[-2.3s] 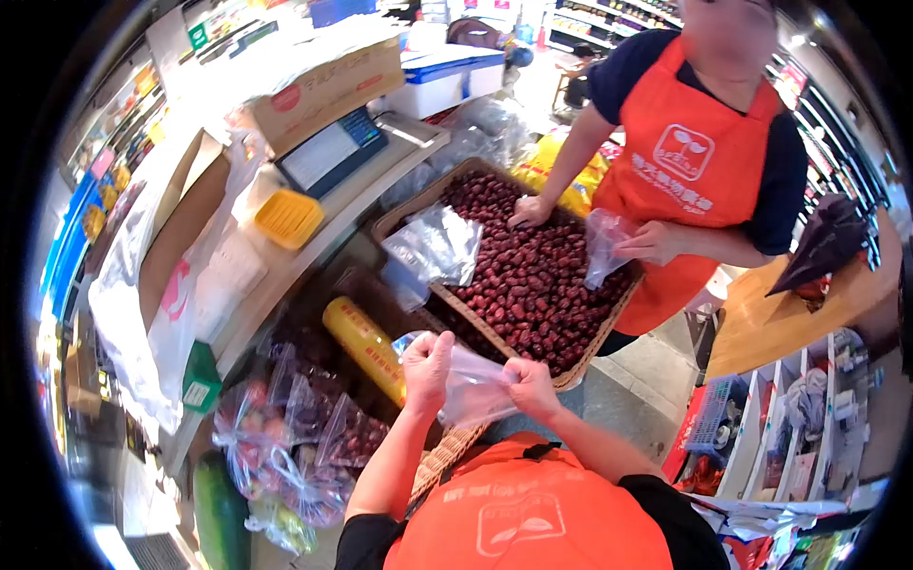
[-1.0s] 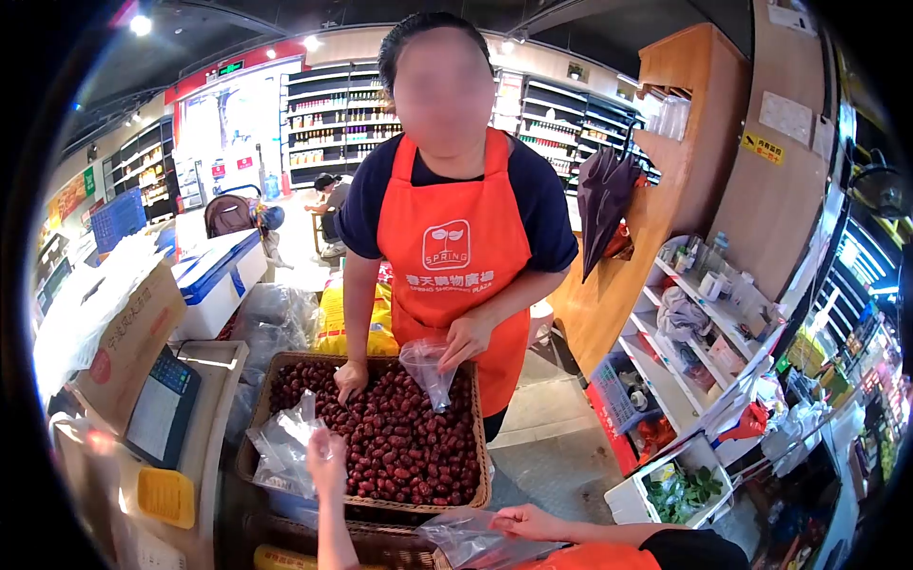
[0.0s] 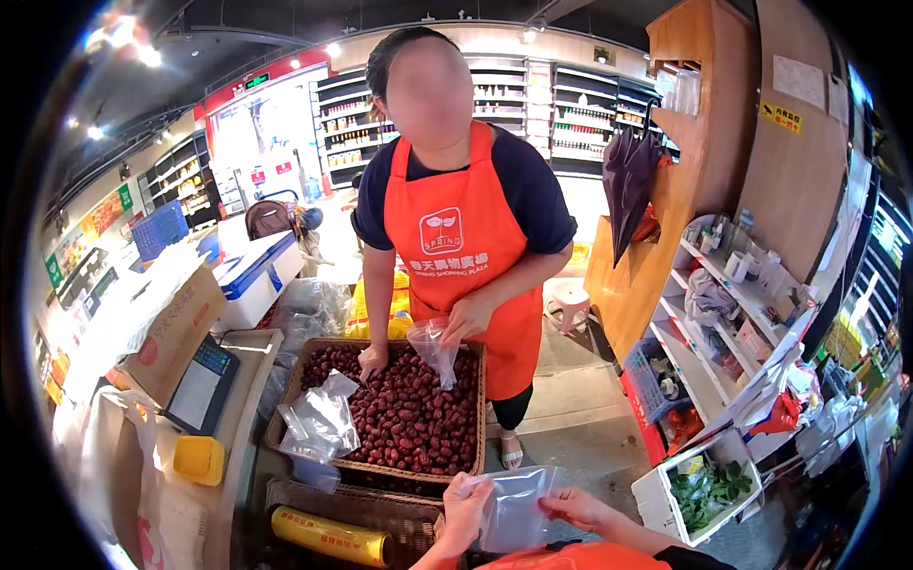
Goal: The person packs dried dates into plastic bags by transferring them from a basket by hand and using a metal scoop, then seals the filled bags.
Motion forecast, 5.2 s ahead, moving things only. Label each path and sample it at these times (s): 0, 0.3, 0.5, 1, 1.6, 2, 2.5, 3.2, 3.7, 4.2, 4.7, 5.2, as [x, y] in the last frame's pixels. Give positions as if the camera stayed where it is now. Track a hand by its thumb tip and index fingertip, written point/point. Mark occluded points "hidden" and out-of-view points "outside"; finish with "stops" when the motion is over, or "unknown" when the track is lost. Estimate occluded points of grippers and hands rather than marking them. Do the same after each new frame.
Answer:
clear plastic zip bag: [514, 509] [532, 511] [556, 510] [576, 528] [581, 524] [570, 509] [568, 522] [575, 548] [580, 516] [553, 537] [548, 511] [556, 507]
left hand: [488, 482]/[479, 490] [494, 489]/[485, 488] [495, 499]/[475, 490] [585, 551]/[573, 537] [571, 542]/[575, 542] [560, 540]/[561, 536] [579, 555]/[576, 551] [564, 541]/[561, 551] [558, 539]/[555, 543] [525, 537]/[523, 545] [553, 542]/[545, 539] [550, 524]/[542, 519]
right hand: [545, 499]/[536, 502] [571, 505]/[570, 511] [592, 505]/[598, 514] [576, 533]/[585, 547] [582, 530]/[587, 548] [569, 533]/[586, 543] [581, 538]/[578, 545] [575, 538]/[572, 550] [576, 542]/[577, 545] [567, 552]/[571, 554] [569, 529]/[576, 526] [582, 516]/[590, 502]

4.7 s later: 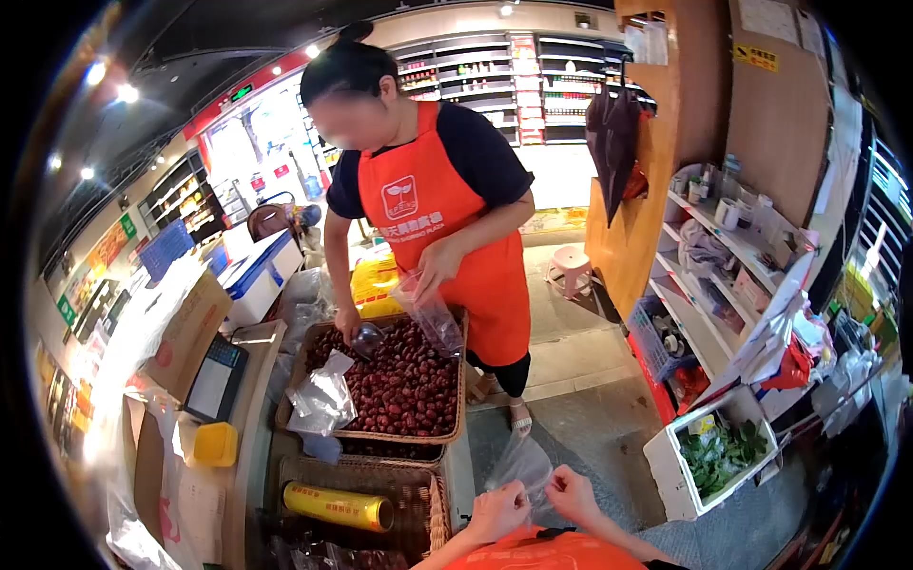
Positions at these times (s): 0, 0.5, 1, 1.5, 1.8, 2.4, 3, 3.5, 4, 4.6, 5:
clear plastic zip bag: [522, 467] [530, 464] [535, 455] [558, 441] [550, 451] [548, 484] [565, 510] [559, 499] [508, 503] [421, 505] [396, 513]
left hand: [525, 499]/[518, 496] [524, 481]/[517, 477] [546, 474]/[542, 467] [531, 471]/[533, 458] [573, 505]/[580, 493] [545, 495]/[552, 482] [551, 513]/[550, 494] [533, 503]/[535, 493] [502, 490]/[500, 488] [400, 513]/[402, 512] [377, 525]/[382, 526]
right hand: [547, 488]/[554, 484] [553, 473]/[561, 458] [531, 489]/[529, 474] [527, 458]/[530, 442] [531, 450]/[529, 431] [526, 500]/[527, 488] [522, 512]/[521, 504] [521, 512]/[518, 506] [510, 494]/[506, 483] [421, 446]/[412, 435] [369, 437]/[356, 425]

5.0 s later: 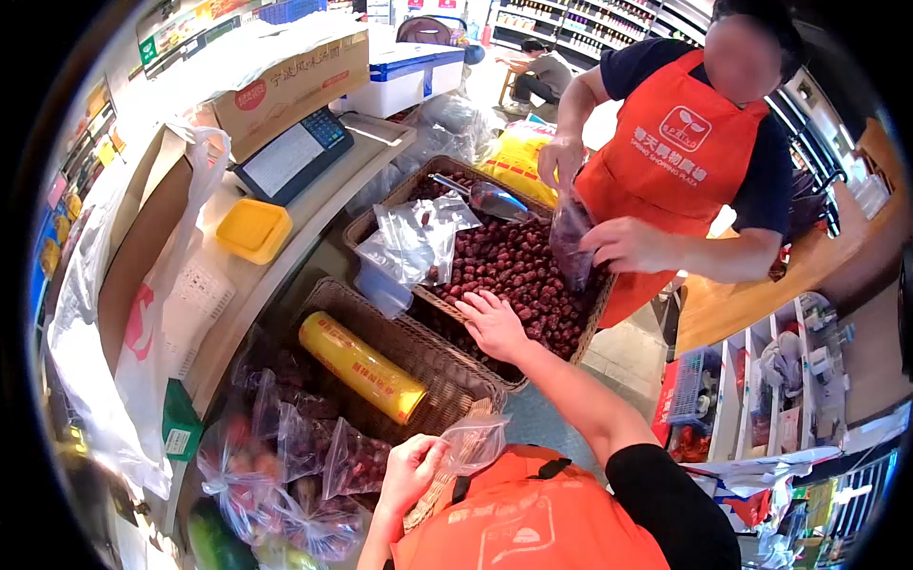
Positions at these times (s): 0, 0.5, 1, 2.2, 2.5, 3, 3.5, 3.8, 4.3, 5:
clear plastic zip bag: [474, 442] [464, 421] [467, 382] [440, 341] [427, 291] [467, 262] [498, 253] [512, 254] [485, 259] [499, 263]
handful of dried red dates: hidden hidden hidden hidden hidden hidden hidden [575, 255] [534, 282] hidden
left hand: [443, 447]/[444, 447] [429, 435]/[434, 437] [433, 393]/[438, 400] [400, 356]/[404, 363] [387, 304]/[392, 315] [442, 260]/[442, 270] [479, 250]/[469, 254] [491, 257]/[483, 248] [526, 268]/[520, 269] [518, 274]/[512, 270]
right hand: [467, 324]/[459, 302] [473, 299]/[473, 294] [484, 281]/[481, 268] [502, 326]/[488, 305] [510, 331]/[493, 302] [520, 332]/[493, 300] [527, 278]/[522, 263] [580, 248]/[567, 229] [532, 260]/[526, 261] [517, 254]/[518, 256]

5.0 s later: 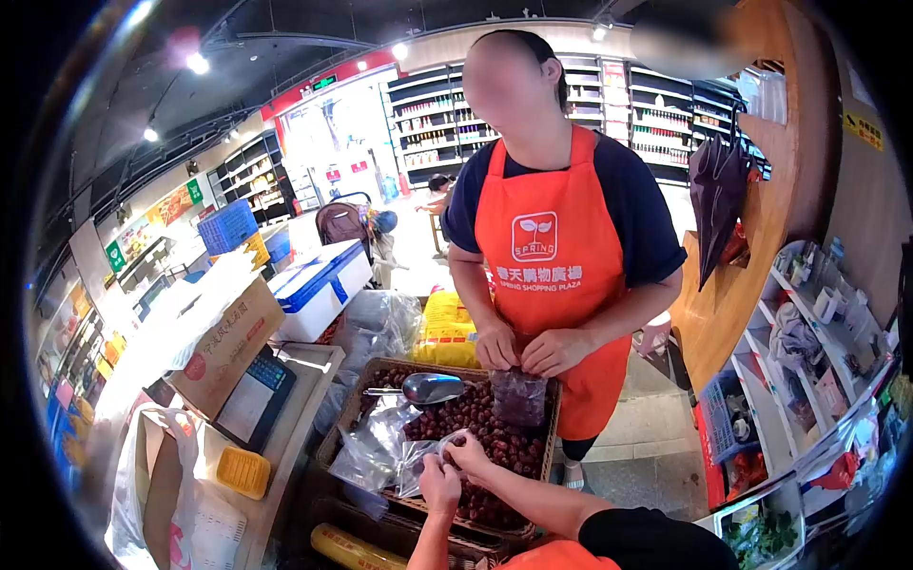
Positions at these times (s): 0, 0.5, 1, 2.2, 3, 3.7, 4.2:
clear plastic zip bag: [428, 459] [425, 447] [400, 463] [412, 461] [420, 452] [418, 448] [409, 452]
left hand: [445, 464]/[440, 462] [405, 462]/[401, 457] [379, 474]/[377, 468] [390, 476]/[386, 472] [420, 456]/[411, 452] [417, 448]/[412, 446] [384, 456]/[381, 452]
right hand: [444, 443]/[447, 442] [415, 456]/[414, 452] [511, 517]/[469, 492] [494, 495]/[475, 490] [430, 427]/[434, 413] [431, 419]/[423, 440] [486, 510]/[443, 492]

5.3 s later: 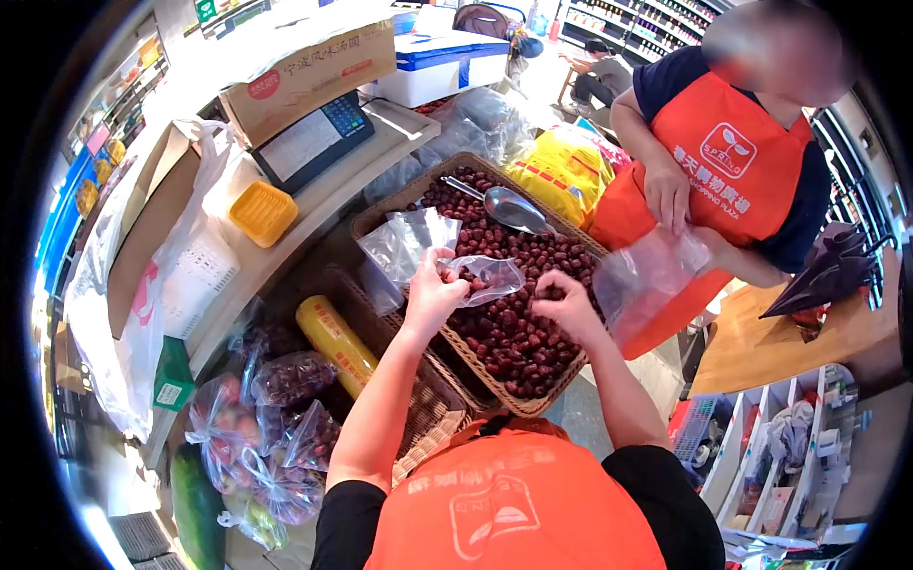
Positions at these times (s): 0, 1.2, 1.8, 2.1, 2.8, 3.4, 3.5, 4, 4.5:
clear plastic zip bag: [485, 279] [473, 274] [483, 287] [482, 294] [478, 289] [474, 288] [474, 290] [454, 276] [465, 285]
left hand: [462, 283]/[451, 258] [445, 265]/[430, 247] [456, 270]/[444, 248] [449, 286]/[449, 257] [476, 303]/[466, 255] [458, 298]/[462, 255] [453, 295]/[463, 257] [405, 272]/[405, 266] [435, 271]/[430, 282]
right hand: [535, 307]/[542, 296] [532, 318]/[537, 281] [520, 352]/[511, 322] [522, 330]/[521, 317] [485, 250]/[492, 238] [493, 276]/[493, 266] [493, 272]/[493, 267] [496, 242]/[498, 251] [495, 362]/[478, 315]

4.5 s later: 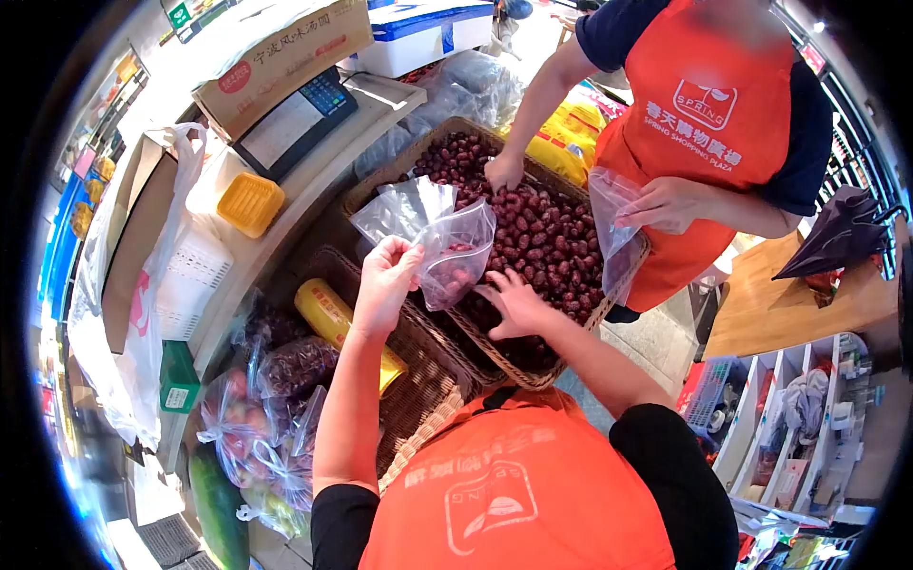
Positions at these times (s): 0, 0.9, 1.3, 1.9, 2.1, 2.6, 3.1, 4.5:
clear plastic zip bag: [454, 256] [466, 255] [478, 258] [471, 260] [479, 253] [482, 255] [482, 257] [460, 259]
handful of dried red dates: hidden [502, 288] [519, 237] [478, 240] hidden hidden hidden hidden
left hand: [421, 245]/[417, 256] [439, 264]/[430, 259] [460, 264]/[446, 235] [463, 259]/[451, 232] [459, 259]/[449, 233] [457, 260]/[445, 233] [454, 263]/[441, 236] [423, 245]/[416, 222]
right hand: [498, 333]/[477, 285] [503, 303]/[498, 282] [522, 262]/[496, 232] [482, 261]/[463, 233] [498, 235]/[486, 212] [532, 342]/[511, 302] [526, 323]/[507, 310] [524, 242]/[520, 240]

